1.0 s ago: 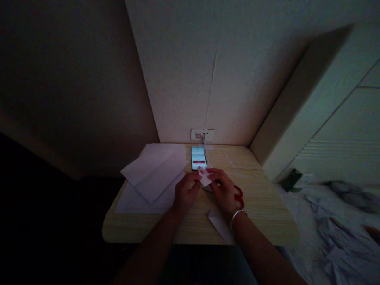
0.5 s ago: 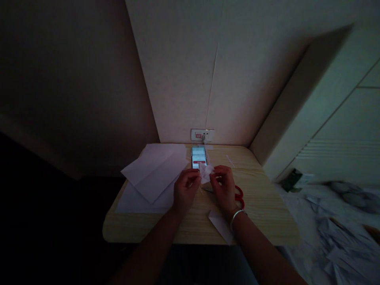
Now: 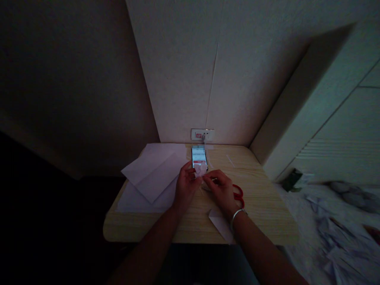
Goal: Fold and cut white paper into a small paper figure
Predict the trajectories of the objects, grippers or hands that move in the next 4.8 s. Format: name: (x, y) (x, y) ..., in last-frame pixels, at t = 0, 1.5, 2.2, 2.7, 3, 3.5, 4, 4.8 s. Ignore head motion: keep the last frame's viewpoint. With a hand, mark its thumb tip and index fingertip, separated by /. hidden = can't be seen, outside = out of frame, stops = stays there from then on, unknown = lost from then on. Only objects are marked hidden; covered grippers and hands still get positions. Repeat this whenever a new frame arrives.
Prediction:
small folded white paper figure: (200, 169) (199, 174) (198, 174) (197, 172) (196, 172) (202, 181) (201, 183) (200, 170)
left hand: (202, 177)/(193, 163) (204, 178)/(195, 171) (202, 177)/(194, 170) (202, 176)/(194, 169) (199, 174)/(192, 168) (205, 183)/(205, 178) (202, 176)/(203, 178) (197, 173)/(194, 166)

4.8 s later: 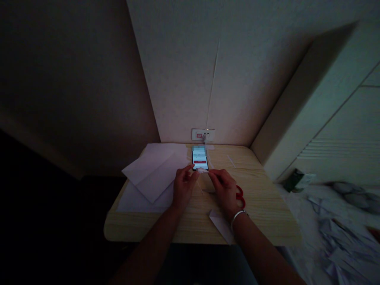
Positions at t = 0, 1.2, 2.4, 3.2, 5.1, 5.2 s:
small folded white paper figure: (200, 170) (200, 169) (199, 169) (198, 171) (238, 158) (239, 159)
left hand: (198, 173)/(195, 166) (198, 173)/(194, 164) (198, 174)/(192, 165) (182, 166)/(192, 165) (194, 169)/(197, 170) (194, 170)/(197, 170)
right hand: (211, 175)/(209, 173) (206, 177)/(207, 169) (209, 174)/(208, 172) (206, 177)/(205, 170) (244, 158)/(245, 162) (245, 159)/(245, 162)

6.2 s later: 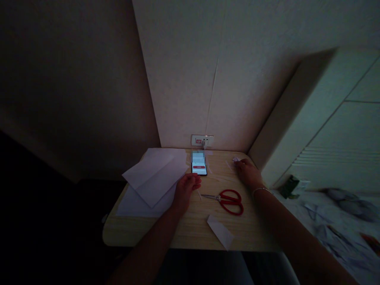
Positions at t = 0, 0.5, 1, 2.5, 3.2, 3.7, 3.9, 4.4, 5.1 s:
creased white paper sheet: (156, 177) (156, 177) (147, 173) (191, 240) (196, 274) (152, 270) (140, 268) (160, 258) outside
white paper offcut: (220, 232) (220, 232) (220, 232) (220, 232) (220, 232) (220, 232) (221, 238) outside outside
left hand: (196, 177)/(197, 176) (197, 183)/(200, 177) (154, 201)/(150, 186) (139, 284)/(136, 251) outside/(164, 282) unknown
right hand: (239, 167)/(235, 163) (236, 170)/(232, 163) (218, 234)/(212, 221) (245, 275)/(237, 266) outside/(254, 240) outside (235, 271)/(231, 260) outside/(190, 284) outside

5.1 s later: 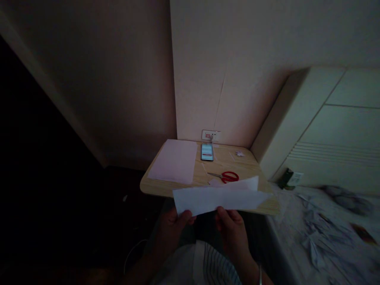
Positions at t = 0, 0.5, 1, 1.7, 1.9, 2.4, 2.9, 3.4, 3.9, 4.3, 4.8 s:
creased white paper sheet: (217, 198) (207, 188) (216, 198) (215, 205) (214, 209) (213, 214) (210, 226) (209, 214) (218, 209) (216, 212) (200, 193)
left hand: (191, 210)/(192, 212) (189, 208)/(188, 211) (205, 197)/(197, 173) (210, 182)/(210, 179) (209, 182)/(210, 176) (206, 181)/(205, 178) (204, 179)/(204, 174) (202, 172)/(201, 177) (215, 181)/(215, 173) (216, 177)/(216, 181) (197, 166)/(196, 170)
right hand: (218, 208)/(219, 212) (237, 193)/(236, 200) (236, 193)/(235, 201) (224, 193)/(219, 190) (224, 193)/(220, 189) (227, 191)/(222, 190) (232, 182)/(227, 186) (228, 183)/(224, 189) (225, 186)/(221, 187) (221, 191)/(218, 195) (227, 205)/(224, 196)

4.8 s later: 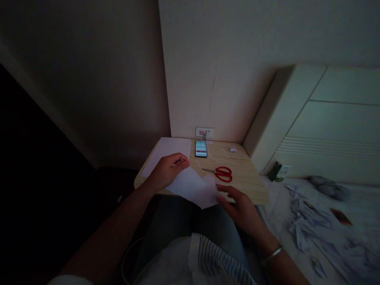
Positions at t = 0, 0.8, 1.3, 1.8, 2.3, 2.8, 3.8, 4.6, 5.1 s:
creased white paper sheet: (193, 188) (201, 202) (197, 202) (189, 196) (181, 182) (188, 198) (192, 178) (201, 202) (206, 194)
left hand: (189, 162)/(188, 166) (199, 188)/(197, 190) (192, 192)/(194, 188) (172, 178)/(175, 180) (169, 179)/(172, 179) (167, 187)/(169, 188) (189, 171)/(187, 167) (189, 169)/(197, 163) (187, 164)/(186, 167)
right hand: (219, 197)/(216, 190) (203, 191)/(204, 195) (204, 195)/(204, 197) (223, 201)/(224, 206) (215, 192)/(224, 171) (210, 193)/(211, 197) (197, 206)/(193, 194) (213, 173)/(216, 167) (224, 166)/(228, 167)

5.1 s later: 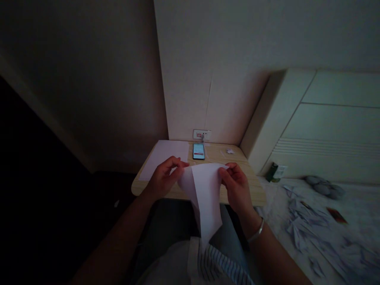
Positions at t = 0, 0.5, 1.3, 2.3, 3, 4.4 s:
creased white paper sheet: (203, 198) (185, 205) (191, 206) (191, 203) (189, 201) (197, 196)
left hand: (184, 168)/(183, 171) (197, 171)/(194, 176) (201, 177)/(199, 180) (203, 179)/(200, 182) (191, 163)/(191, 165) (196, 176)/(201, 169)
right hand: (221, 169)/(225, 170) (211, 174)/(206, 166) (204, 178)/(204, 179) (206, 182)/(206, 181) (214, 171)/(216, 176) (218, 175)/(218, 179)

